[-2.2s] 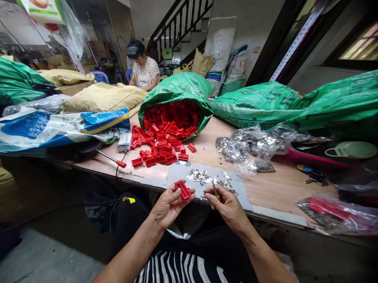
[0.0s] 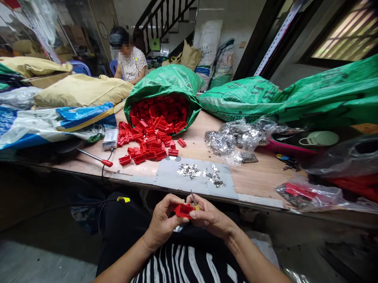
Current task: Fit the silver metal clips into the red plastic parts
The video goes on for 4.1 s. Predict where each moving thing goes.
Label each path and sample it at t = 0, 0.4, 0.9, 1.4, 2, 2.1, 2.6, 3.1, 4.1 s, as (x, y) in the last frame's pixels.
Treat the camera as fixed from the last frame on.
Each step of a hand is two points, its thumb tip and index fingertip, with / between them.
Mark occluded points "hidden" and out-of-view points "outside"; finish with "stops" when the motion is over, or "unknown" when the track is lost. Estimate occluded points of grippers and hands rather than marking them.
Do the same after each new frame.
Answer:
red plastic part: (184, 211) (174, 196) (172, 197) (172, 192) (175, 193) (175, 193) (176, 195) (177, 194) (171, 180)
small yellow-handled screwdriver: (195, 203) (197, 192) (198, 182) (200, 173) (190, 185) (190, 185) (190, 187) (192, 186) (188, 182)
silver metal clip: hidden hidden hidden (191, 175) (180, 187) (180, 187) hidden hidden hidden
left hand: (188, 218)/(183, 205) (177, 199)/(171, 191) (177, 199)/(170, 192) (177, 195)/(170, 187) (180, 197)/(177, 189) (180, 197)/(177, 189) (180, 199)/(180, 190) (181, 198)/(177, 188) (174, 186)/(175, 176)
right hand: (191, 213)/(190, 204) (195, 181)/(193, 180) (193, 175)/(193, 175) (193, 175)/(192, 175) (181, 186)/(182, 187) (182, 186)/(182, 188) (183, 189)/(183, 188) (185, 189)/(184, 185) (187, 185)/(181, 180)

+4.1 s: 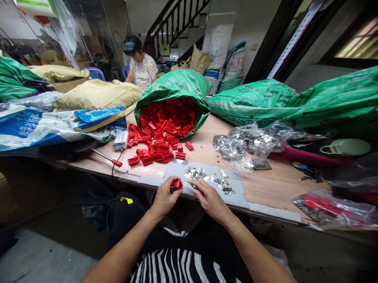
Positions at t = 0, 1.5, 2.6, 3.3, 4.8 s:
red plastic part: (177, 184) (178, 186) (183, 195) (183, 199) hidden
small yellow-handled screwdriver: (195, 187) (187, 192) hidden hidden hidden
left hand: (181, 190)/(182, 180) (181, 191)/(184, 182) (179, 190)/(181, 191) (180, 192)/(185, 194) (170, 214)/(169, 203)
right hand: (194, 190)/(188, 184) (189, 192)/(184, 192) (190, 198)/(184, 192) (191, 200)/(185, 199) (189, 169)/(188, 168)

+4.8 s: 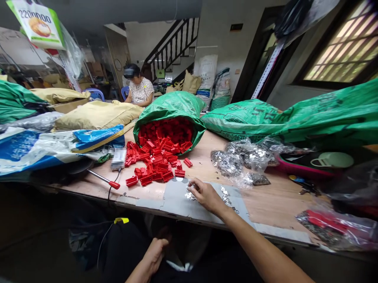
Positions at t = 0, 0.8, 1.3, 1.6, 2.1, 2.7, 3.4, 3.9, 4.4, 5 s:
red plastic part: (188, 163) (188, 166) (186, 227) (182, 235) (184, 235) (183, 223) (183, 228) (185, 230) (188, 235) (188, 237)
small yellow-handled screwdriver: hidden hidden (197, 221) hidden hidden hidden hidden hidden hidden (206, 220)
silver metal clip: hidden hidden hidden hidden hidden hidden (191, 214) (190, 217) (189, 222) hidden
left hand: (170, 242)/(169, 227) (172, 236)/(171, 230) (183, 234)/(183, 215) (184, 232)/(182, 225) (183, 228)/(183, 218) (178, 216)/(184, 209) (178, 212)/(187, 213) (180, 213)/(187, 221) (183, 216)/(189, 222) (184, 218)/(190, 222)
right hand: (189, 188)/(188, 187) (191, 165)/(191, 166) (191, 227)/(189, 229) (199, 227)/(197, 232) (219, 193)/(215, 191) (217, 189)/(216, 189) (195, 214)/(193, 214) (192, 220)/(191, 222) (193, 223)/(191, 226) (194, 221)/(198, 221)

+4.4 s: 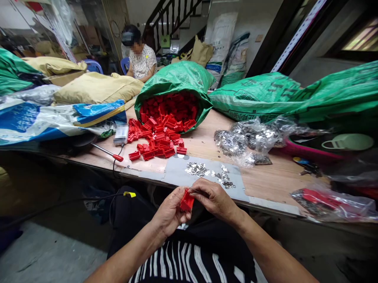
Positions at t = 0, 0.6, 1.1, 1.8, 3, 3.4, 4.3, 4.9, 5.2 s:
red plastic part: (187, 201) (187, 202) (186, 205) (183, 196) (184, 189) (185, 190) (190, 194) (178, 178) (179, 178)
small yellow-handled screwdriver: hidden (204, 191) (202, 201) hidden hidden hidden (204, 192) (195, 182) (189, 184)
silver metal clip: hidden hidden hidden (203, 178) (191, 194) (192, 194) hidden hidden hidden
left hand: (184, 187)/(188, 192) (184, 188)/(190, 192) (183, 190)/(193, 196) (186, 198)/(184, 190) (185, 188)/(184, 176) (186, 189)/(186, 176) (195, 202)/(193, 188) (182, 183)/(184, 171) (183, 183)/(185, 171)
right hand: (192, 192)/(190, 195) (194, 191)/(197, 192) (192, 199)/(199, 199) (206, 178)/(205, 179) (196, 195)/(191, 197) (195, 198)/(191, 195) (194, 195)/(200, 194) (194, 182)/(189, 179) (192, 183)/(188, 184)

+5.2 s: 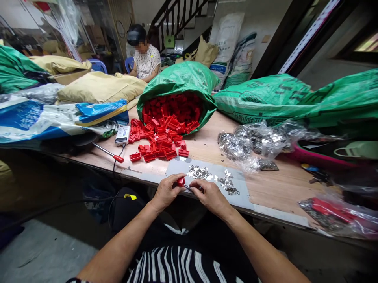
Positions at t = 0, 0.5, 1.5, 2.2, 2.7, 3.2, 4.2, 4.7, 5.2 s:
red plastic part: (180, 182) (180, 182) (180, 182) (181, 182) (180, 183) (181, 184) (178, 186) (180, 191) (182, 192)
left hand: (184, 187)/(186, 175) (184, 188)/(186, 176) (184, 188)/(186, 176) (185, 188)/(187, 177) (185, 189)/(185, 179) (184, 190)/(186, 179) (179, 181)/(177, 182) (175, 181)/(182, 185) (177, 184)/(182, 186)
right hand: (193, 188)/(189, 188) (193, 188)/(188, 187) (193, 187)/(188, 188) (192, 187)/(188, 188) (191, 186)/(190, 190) (189, 187)/(189, 190) (198, 187)/(193, 184) (189, 193)/(182, 183) (191, 193)/(184, 187)

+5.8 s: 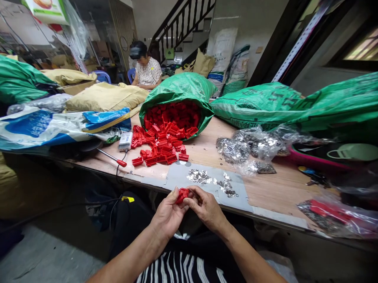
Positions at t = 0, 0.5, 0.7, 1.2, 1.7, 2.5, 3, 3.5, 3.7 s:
red plastic part: (171, 160) (171, 160) (171, 160) (171, 160) (171, 160) (179, 211) (179, 211) (179, 206) (179, 207)
left hand: (178, 188)/(183, 189) (178, 193)/(182, 195) (177, 195)/(180, 199) (172, 206)/(171, 202) (169, 211)/(167, 205) (184, 214)/(181, 206) (184, 213)/(181, 200) (182, 207)/(179, 195) (182, 207)/(180, 196)
right hand: (185, 198)/(184, 192) (186, 203)/(188, 196) (184, 205)/(187, 201) (182, 178)/(181, 173) (178, 164)/(172, 160) (199, 210)/(193, 204) (221, 183)/(220, 184) (223, 181)/(220, 181) (222, 180)/(218, 179)

